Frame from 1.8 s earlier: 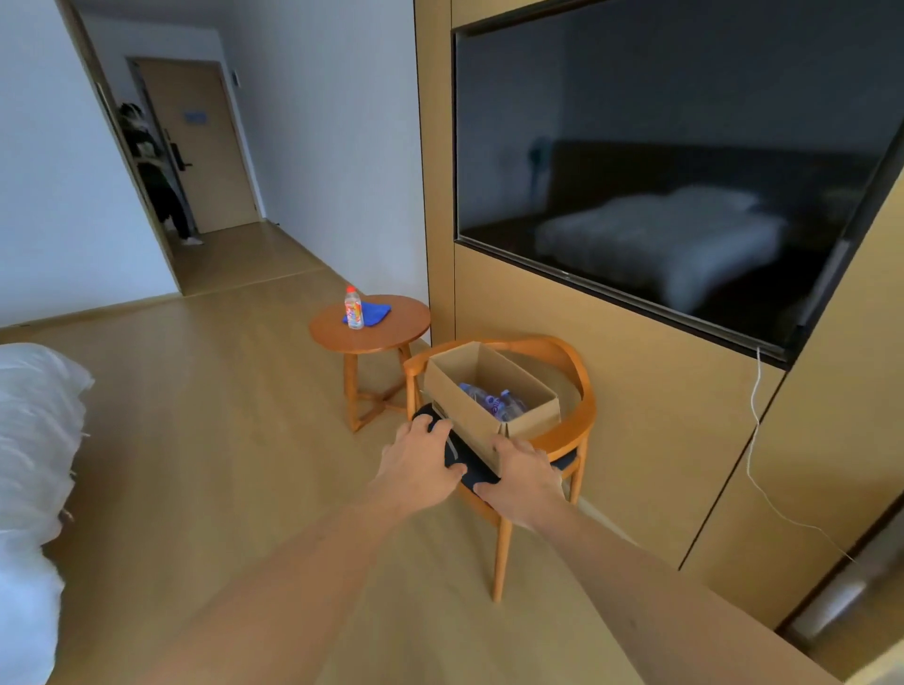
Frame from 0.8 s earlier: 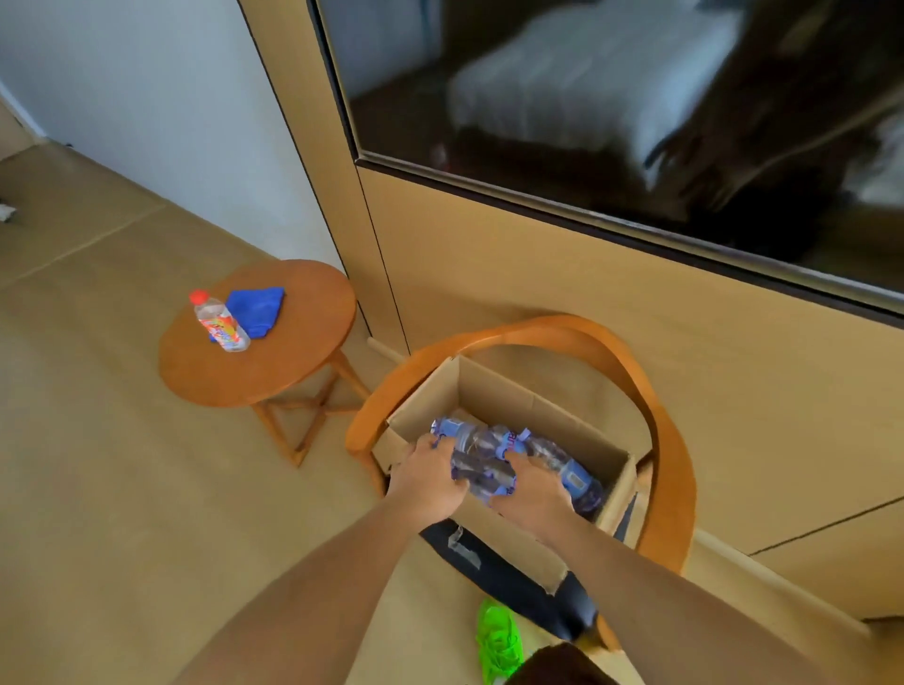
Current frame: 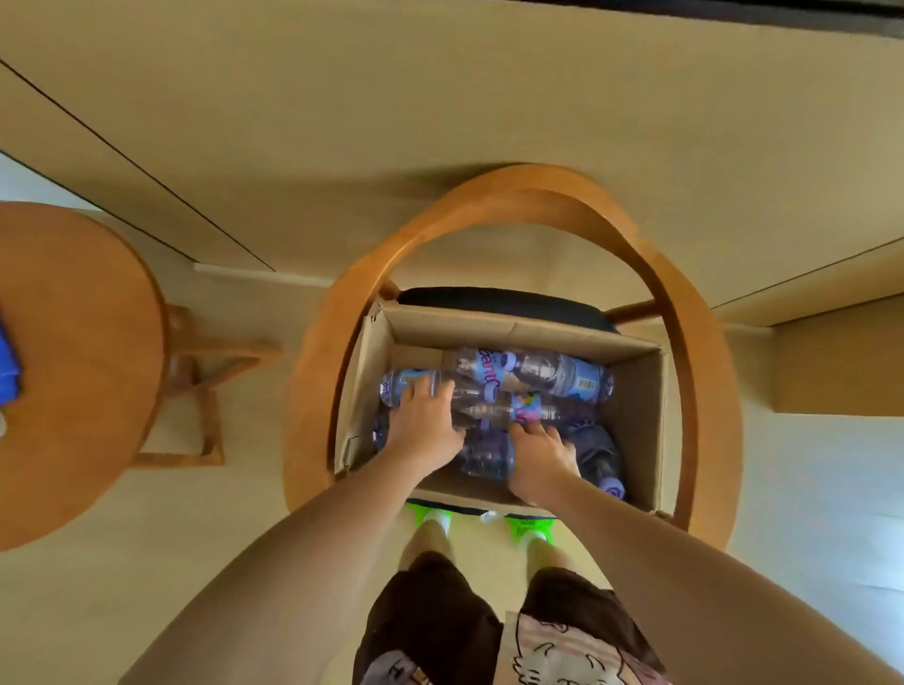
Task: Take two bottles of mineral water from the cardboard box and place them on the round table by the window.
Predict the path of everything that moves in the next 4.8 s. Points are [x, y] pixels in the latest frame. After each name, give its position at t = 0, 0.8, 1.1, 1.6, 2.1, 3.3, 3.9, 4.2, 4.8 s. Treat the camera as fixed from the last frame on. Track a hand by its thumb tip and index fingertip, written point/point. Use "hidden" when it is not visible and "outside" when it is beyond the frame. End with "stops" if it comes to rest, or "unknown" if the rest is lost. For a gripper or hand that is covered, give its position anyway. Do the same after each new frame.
water bottle with blue label and pink lettering: [424, 387] [439, 393] [442, 397] [452, 381] [681, 230] hidden hidden hidden hidden
water bottle with blue barcode label: [487, 455] [496, 457] [499, 455] [579, 402] [902, 330] hidden hidden hidden hidden
left hand: [463, 429]/[450, 380] [435, 411]/[445, 369] [445, 426]/[436, 398] [475, 397]/[468, 374] [809, 216]/[732, 222] unknown
right hand: [509, 474]/[509, 423] [487, 460]/[492, 433] [522, 481]/[513, 460] [592, 407]/[537, 376] outside/[811, 281] unknown

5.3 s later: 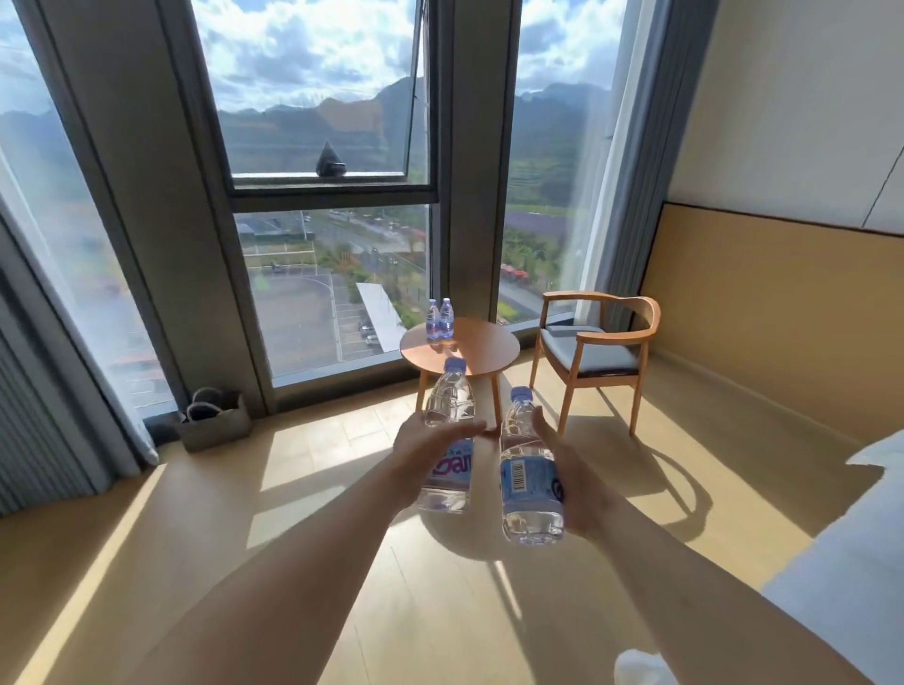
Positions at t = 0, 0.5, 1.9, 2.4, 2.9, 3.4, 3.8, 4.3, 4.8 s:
water bottle with blue label and pink lettering: [448, 441] [425, 336] [445, 275] [467, 273] [466, 292] [464, 301] [464, 302] [463, 298] [460, 282]
water bottle with blue barcode label: [528, 472] [471, 347] [468, 281] [481, 289] [480, 304] [474, 304] [472, 303] [473, 302] [470, 280]
left hand: [490, 426]/[462, 419] [450, 338]/[437, 340] [453, 279]/[448, 280] [466, 283]/[464, 280] [467, 301]/[466, 294] [461, 308]/[461, 301] [459, 308]/[460, 303] [460, 303]/[459, 299] [446, 265]/[443, 262]
right hand: [529, 413]/[491, 446] [470, 323]/[459, 347] [467, 275]/[467, 286] [476, 291]/[479, 291] [477, 308]/[482, 305] [471, 308]/[474, 304] [470, 308]/[473, 302] [473, 306]/[474, 301] [457, 267]/[456, 260]

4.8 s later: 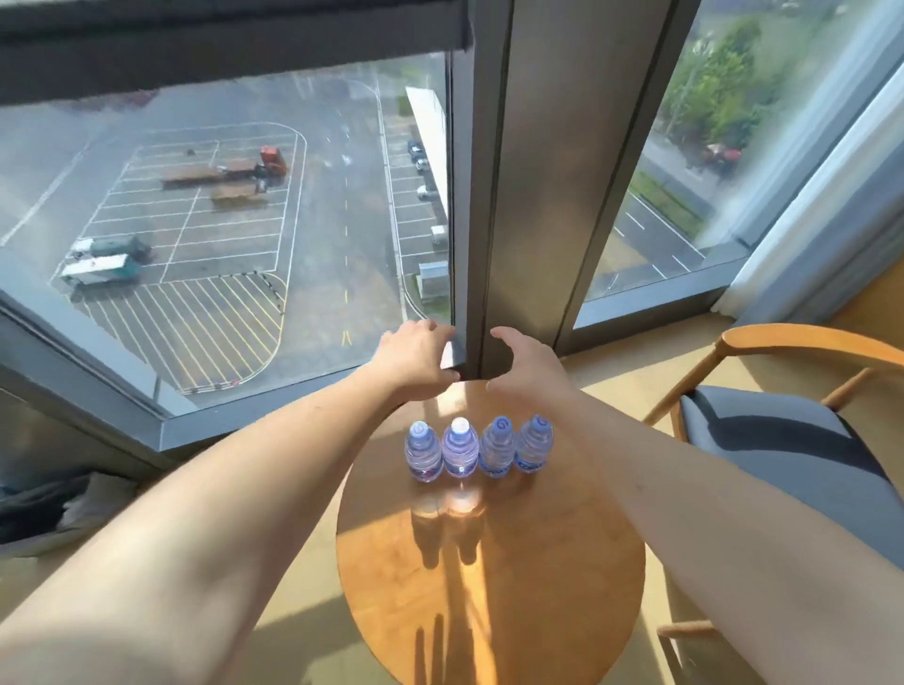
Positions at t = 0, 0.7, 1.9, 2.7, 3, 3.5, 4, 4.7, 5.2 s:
left hand: [454, 372]/[449, 335] outside unknown
right hand: [493, 386]/[493, 331] outside unknown

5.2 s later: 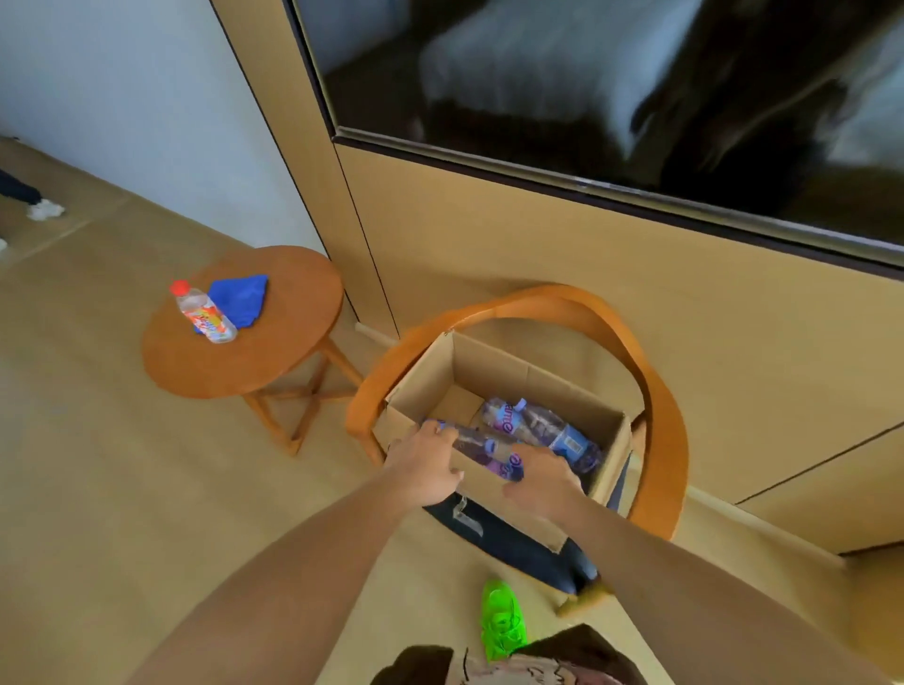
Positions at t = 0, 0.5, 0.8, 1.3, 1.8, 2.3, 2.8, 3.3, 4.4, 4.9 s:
water bottle with colorful flower label: [459, 441] [459, 441] [459, 441] [451, 446] [454, 443] [477, 379] [631, 311] outside hidden hidden
water bottle with colorful flower label: [559, 435] [559, 435] [559, 435] [552, 436] [541, 433] [553, 393] [678, 360] outside hidden hidden
left hand: [462, 466]/[453, 434] [466, 420]/[469, 399] [460, 421]/[469, 404] [447, 451]/[472, 428] [452, 448]/[478, 427] [493, 385]/[503, 366] [661, 309]/[670, 292] outside unknown
right hand: [503, 488]/[505, 454] [492, 441]/[513, 427] [517, 437]/[549, 417] [527, 448]/[554, 426] [522, 443]/[550, 417] [546, 376]/[558, 381] [708, 306]/[678, 339] outside unknown

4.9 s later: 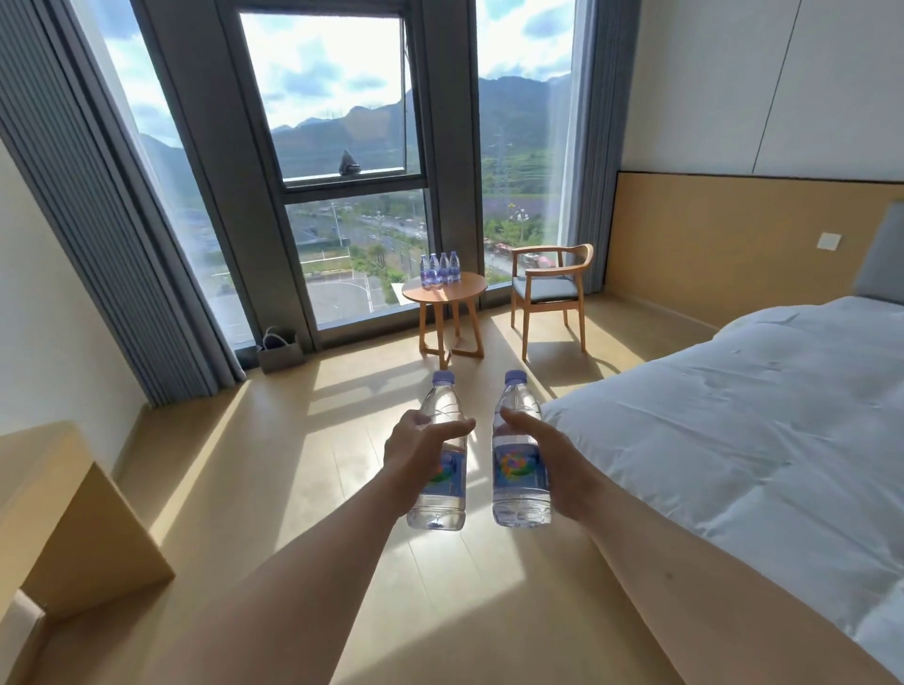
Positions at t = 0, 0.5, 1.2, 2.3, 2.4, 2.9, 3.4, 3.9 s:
water bottle with colorful flower label: [439, 458] [454, 327] [415, 275] [415, 245] [415, 244] [415, 237] [424, 244] [430, 254]
water bottle with colorful flower label: [520, 456] [502, 324] [446, 274] [435, 241] [435, 241] [429, 236] [438, 249] [440, 254]
left hand: [470, 418]/[440, 418] [469, 306]/[451, 322] [427, 261]/[418, 275] [416, 236]/[415, 247] [418, 235]/[414, 246] [422, 238]/[418, 240] [429, 246]/[424, 250] [434, 259]/[429, 261]
right hand: [499, 416]/[494, 431] [488, 307]/[485, 323] [444, 259]/[442, 279] [432, 235]/[432, 248] [433, 235]/[433, 247] [431, 234]/[430, 241] [437, 254]/[441, 257] [439, 260]/[443, 262]

